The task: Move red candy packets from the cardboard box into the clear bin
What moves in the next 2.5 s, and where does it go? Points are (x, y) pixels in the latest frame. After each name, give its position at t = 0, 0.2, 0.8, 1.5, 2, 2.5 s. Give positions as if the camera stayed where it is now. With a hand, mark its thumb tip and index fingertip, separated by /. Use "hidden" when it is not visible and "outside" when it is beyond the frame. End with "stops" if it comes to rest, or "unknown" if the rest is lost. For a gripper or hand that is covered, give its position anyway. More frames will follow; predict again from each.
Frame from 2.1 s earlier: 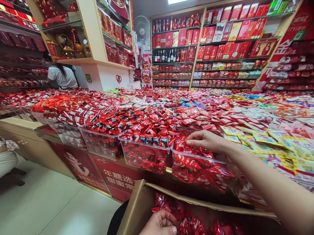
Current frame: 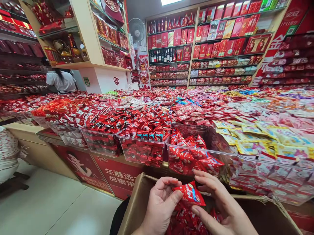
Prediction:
red triangular candy packet: (190, 194) (191, 198) (189, 196) (192, 201) (211, 154) (206, 134)
left hand: (183, 193)/(179, 184) (184, 192)/(179, 184) (179, 190)/(183, 190) (169, 183)/(177, 194) (184, 229)/(180, 224) outside/(178, 232)
right hand: (196, 204)/(195, 180) (194, 210)/(189, 185) (200, 193)/(195, 183) (194, 193)/(191, 197) (214, 148)/(211, 146) (203, 129)/(203, 131)

